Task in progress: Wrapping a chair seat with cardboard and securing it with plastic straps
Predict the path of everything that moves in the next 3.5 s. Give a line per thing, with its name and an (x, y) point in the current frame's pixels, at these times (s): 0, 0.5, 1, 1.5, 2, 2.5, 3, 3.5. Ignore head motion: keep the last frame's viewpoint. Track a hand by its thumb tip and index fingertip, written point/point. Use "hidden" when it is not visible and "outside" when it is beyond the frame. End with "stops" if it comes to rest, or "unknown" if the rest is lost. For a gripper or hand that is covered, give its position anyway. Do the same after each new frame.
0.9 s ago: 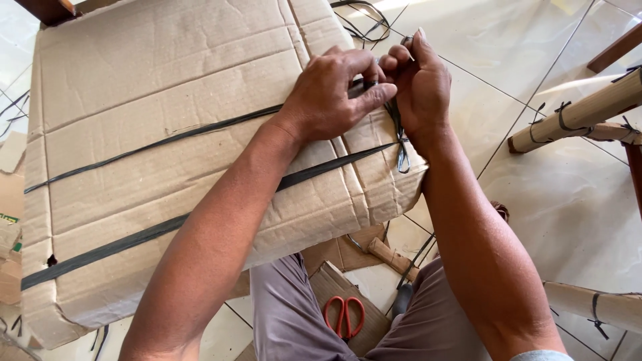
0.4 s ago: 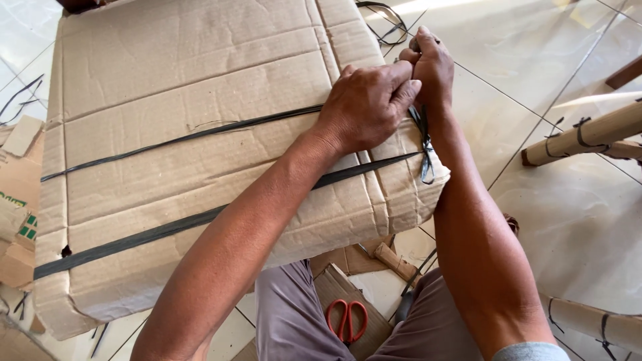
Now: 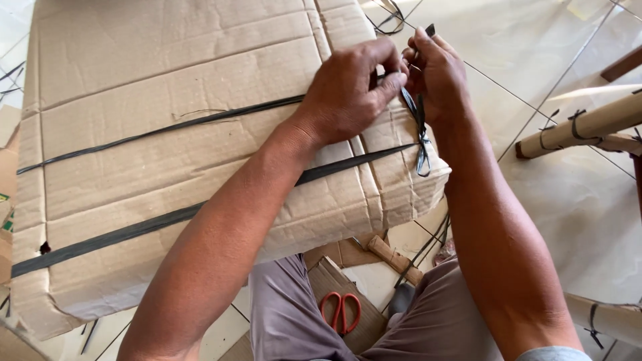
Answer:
black plastic strap with knot: (226, 114) (224, 117) (216, 121) (198, 123) (179, 133) stops
thin black plastic strap length: (437, 231) (437, 231) (437, 231) (437, 231) (437, 231) (437, 231) (427, 251) outside
left hand: (397, 80)/(393, 79) (418, 79)/(390, 100) (402, 32)/(355, 69) (380, 47)/(350, 71) (338, 285)/(340, 292) (343, 248)/(350, 241) (343, 242)/(344, 240) (310, 250)/(312, 248)
right hand: (425, 31)/(414, 39) (418, 60)/(413, 63) (407, 48)/(394, 69) (413, 39)/(419, 40) (312, 142)/(331, 155) (362, 239)/(367, 253) (362, 274)/(364, 273) (347, 252)/(343, 253)

